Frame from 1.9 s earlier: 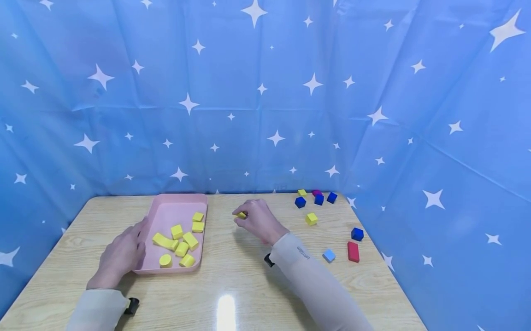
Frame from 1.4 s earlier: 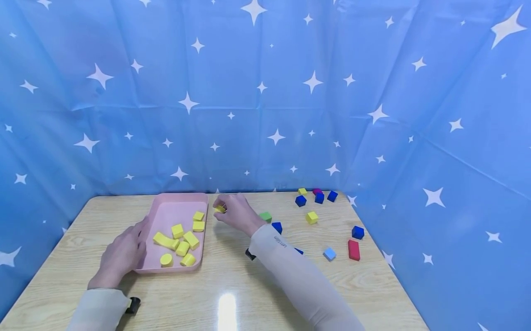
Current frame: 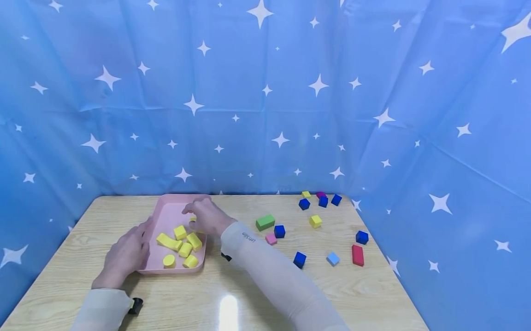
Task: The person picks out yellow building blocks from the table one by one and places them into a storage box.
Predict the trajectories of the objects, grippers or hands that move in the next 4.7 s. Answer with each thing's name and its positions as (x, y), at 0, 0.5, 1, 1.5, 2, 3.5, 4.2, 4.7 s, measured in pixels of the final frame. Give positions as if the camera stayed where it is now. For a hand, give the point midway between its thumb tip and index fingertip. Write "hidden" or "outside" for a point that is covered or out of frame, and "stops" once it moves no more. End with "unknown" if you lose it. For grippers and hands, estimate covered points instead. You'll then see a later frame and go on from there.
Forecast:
right hand: (191, 220) (207, 216) (226, 209) (249, 206) (272, 207) (313, 221) (311, 221) (308, 218)

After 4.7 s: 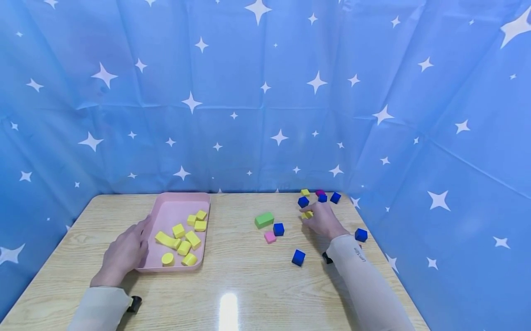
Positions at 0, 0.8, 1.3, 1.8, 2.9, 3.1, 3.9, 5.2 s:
yellow cube: (307, 215) (296, 211) (285, 210) (273, 208) (227, 207) (216, 207) (182, 208) (175, 220)
right hand: (307, 216) (295, 212) (285, 210) (272, 210) (225, 209) (215, 209) (183, 211) (195, 202)

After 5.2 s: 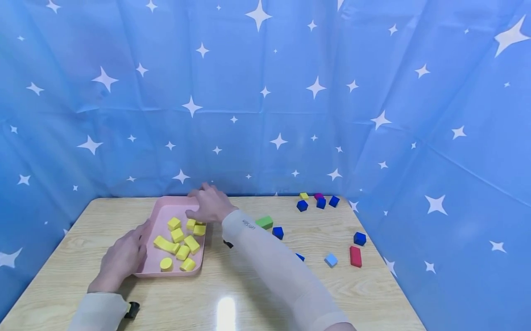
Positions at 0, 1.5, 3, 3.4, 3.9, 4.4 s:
small yellow block: (304, 196) hidden (298, 198) (294, 204) (291, 206) (290, 207)
right hand: (194, 205) (279, 188) (301, 203) (295, 206) (294, 210) (293, 210)

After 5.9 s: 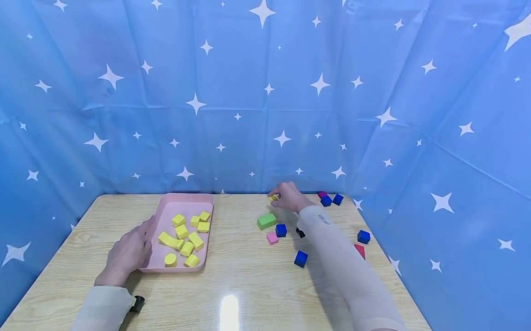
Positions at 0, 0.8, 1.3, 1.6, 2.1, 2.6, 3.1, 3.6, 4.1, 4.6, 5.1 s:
small yellow block: (274, 198) (250, 197) (235, 199) (227, 200) (212, 203) (200, 203) (191, 206) (188, 214) stops
right hand: (276, 200) (252, 202) (236, 203) (226, 205) (212, 206) (200, 209) (192, 211) (191, 211) (196, 211) (200, 211) (220, 209)

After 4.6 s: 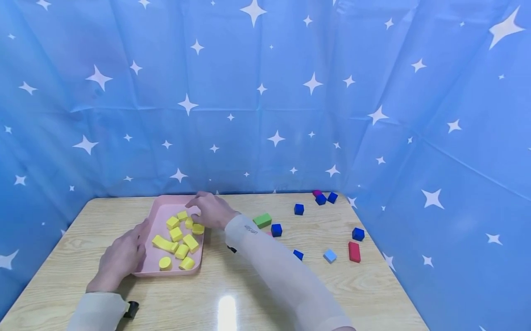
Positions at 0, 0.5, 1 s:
right hand: (195, 213) (214, 210) (239, 210)

